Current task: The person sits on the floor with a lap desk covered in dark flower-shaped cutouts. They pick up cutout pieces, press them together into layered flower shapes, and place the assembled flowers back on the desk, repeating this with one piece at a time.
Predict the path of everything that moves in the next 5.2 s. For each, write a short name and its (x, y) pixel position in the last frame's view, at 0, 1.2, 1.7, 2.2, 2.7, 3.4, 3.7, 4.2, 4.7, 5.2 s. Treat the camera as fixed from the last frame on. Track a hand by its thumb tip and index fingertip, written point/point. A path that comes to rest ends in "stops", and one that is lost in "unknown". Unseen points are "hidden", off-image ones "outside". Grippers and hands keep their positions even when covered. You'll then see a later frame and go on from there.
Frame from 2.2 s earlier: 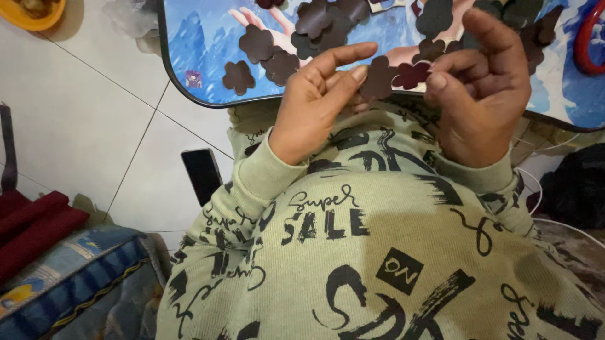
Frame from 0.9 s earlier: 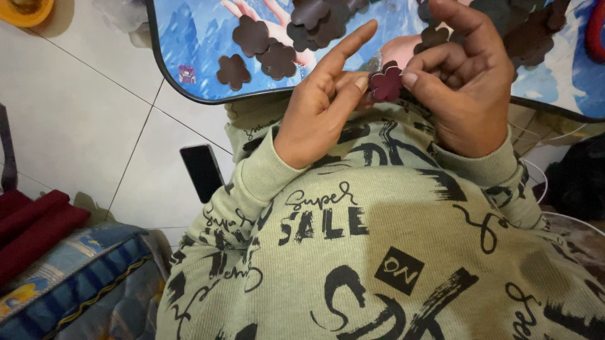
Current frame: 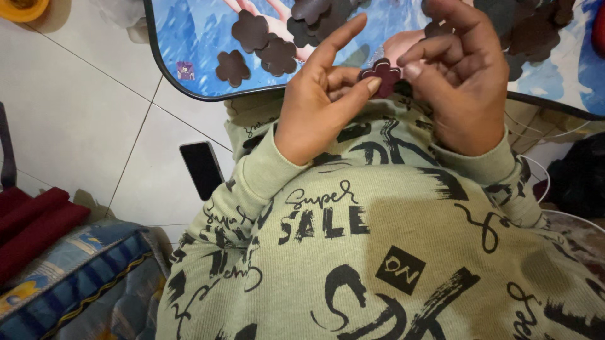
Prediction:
small maroon flower cutout: (382, 78) (381, 82) (379, 76) (379, 73) (392, 59) (385, 60) (375, 69) outside hidden hidden
dark brown flower cutout: (381, 74) (381, 75) (378, 71) (377, 69) (392, 56) (385, 58) (375, 66) outside hidden hidden
left hand: (373, 87)/(359, 18) (373, 78)/(354, 15) (369, 73)/(345, 6) (369, 77)/(340, 4) (379, 100)/outside (369, 79)/outside (370, 78)/(343, 3) outside outside outside
right hand: (411, 66)/(433, 10) (396, 73)/(422, 7) (399, 73)/(424, 10) (379, 82)/(414, 12) (400, 66)/(428, 2) (410, 55)/outside (401, 67)/(425, 4) (405, 52)/outside (479, 12)/outside outside

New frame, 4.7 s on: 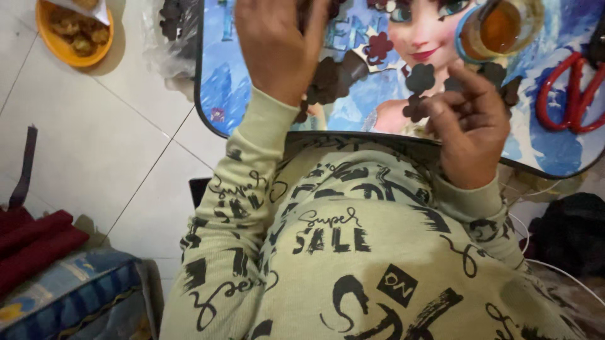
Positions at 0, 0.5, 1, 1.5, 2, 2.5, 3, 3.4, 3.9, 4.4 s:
small maroon flower cutout with white back: hidden hidden hidden (425, 32) (427, 99) (413, 105) (406, 112) (387, 135) (391, 118) (349, 124)
left hand: (323, 2)/outside (405, 50)/(403, 33) (412, 52)/(416, 33) (423, 37)/(418, 34) (412, 86)/(413, 95) (404, 91)/(405, 100) (392, 97)/(396, 103) (379, 123)/(381, 127) (327, 89)/(318, 73) (327, 94)/(325, 85)
right hand: (437, 103)/(455, 73) (494, 60)/(529, 31) (502, 44)/(530, 27) (492, 72)/(531, 42) (452, 120)/(448, 104) (432, 118)/(424, 102) (459, 114)/(452, 101) (400, 137)/(416, 110) (401, 122)/(419, 100) (363, 120)/(368, 89)

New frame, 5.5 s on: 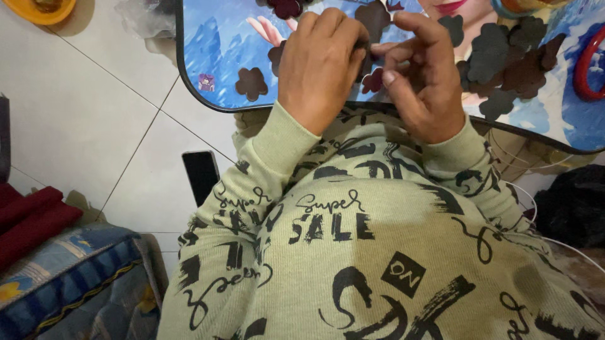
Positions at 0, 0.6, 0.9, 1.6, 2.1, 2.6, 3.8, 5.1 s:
small maroon flower cutout with white back: (372, 81) (381, 73) (384, 75) (409, 87) (394, 93) (394, 92) (389, 86) (385, 85)
dark brown flower cutout: hidden (357, 46) (329, 39) (385, 84) (388, 86) (389, 88) (389, 83) (385, 82)
left hand: (360, 52)/(359, 42) (350, 40)/(346, 33) (311, 31)/(306, 20) (370, 88)/(373, 54) (376, 88)/(386, 56) (376, 86)/(385, 57) (383, 93)/(376, 48) (384, 86)/(377, 46)
right hand: (388, 73)/(404, 21) (398, 60)/(406, 7) (401, 62)/outside (428, 81)/(482, 5) (412, 85)/(453, 14) (410, 84)/(449, 19) (410, 86)/(438, 20) (421, 77)/(442, 19)

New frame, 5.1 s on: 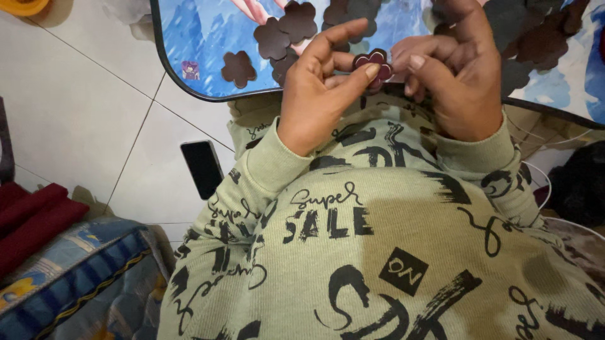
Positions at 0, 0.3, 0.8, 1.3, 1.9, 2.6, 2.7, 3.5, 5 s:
small maroon flower cutout with white back: (373, 69) (376, 68) (374, 70) (337, 47) outside hidden hidden hidden hidden
dark brown flower cutout: (372, 65) (375, 64) (374, 66) (335, 48) outside hidden hidden hidden hidden
left hand: (371, 70)/(362, 24) (373, 72)/(362, 23) (373, 78)/(360, 25) (324, 66)/(314, 14) outside outside outside outside outside
right hand: (413, 57)/outside (397, 73)/outside (386, 83)/outside (381, 97)/outside (381, 120)/outside (416, 123)/outside (440, 123)/outside outside (533, 32)/outside

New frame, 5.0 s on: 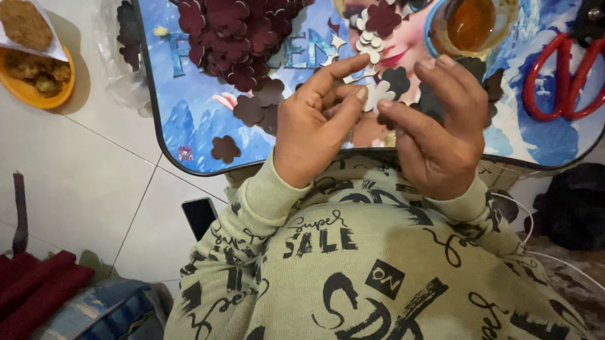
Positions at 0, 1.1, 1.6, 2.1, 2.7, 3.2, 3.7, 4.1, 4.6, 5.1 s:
small maroon flower cutout with white back: (378, 94) (352, 135) (344, 160) (354, 147) (372, 144) (376, 126) (359, 129) (357, 130) stops
dark brown flower cutout: hidden hidden (298, 114) (316, 115) (339, 117) (346, 114) (355, 123) (356, 124) stops
left hand: (362, 94)/(363, 59) (337, 126)/(337, 111) (327, 149)/(323, 138) (315, 106)/(304, 78) (337, 126)/(333, 112) (338, 123)/(330, 83) (337, 124)/(334, 83) (341, 123)/(337, 82) (340, 124)/(335, 80) (333, 119)/(325, 76)
right hand: (400, 121)/(388, 103) (370, 137)/(390, 107) (360, 155)/(369, 120) (369, 149)/(376, 113) (389, 142)/(406, 104) (391, 122)/(403, 88) (378, 124)/(387, 82) (372, 126)/(380, 84) (370, 126)/(376, 85) (368, 126)/(373, 83)

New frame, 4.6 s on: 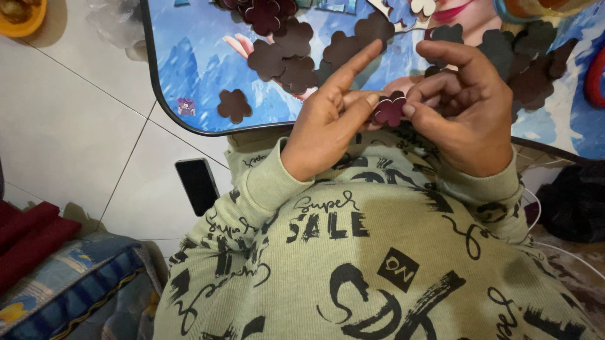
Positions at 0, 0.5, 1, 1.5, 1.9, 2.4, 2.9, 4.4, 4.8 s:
left hand: (374, 99)/(375, 42) (367, 92)/(363, 36) (383, 107)/(360, 36) (381, 103)/(358, 34) (382, 104)/(357, 35) (387, 113)/(362, 41) (390, 109)/(377, 45) (391, 111)/(383, 52) (391, 112)/(383, 52)
right hand: (408, 105)/(426, 54) (407, 105)/(424, 51) (405, 102)/(423, 51) (420, 94)/(439, 42) (409, 102)/(431, 54) (419, 96)/(436, 47) (410, 111)/(433, 50) (412, 104)/(445, 40) (414, 103)/(444, 44)

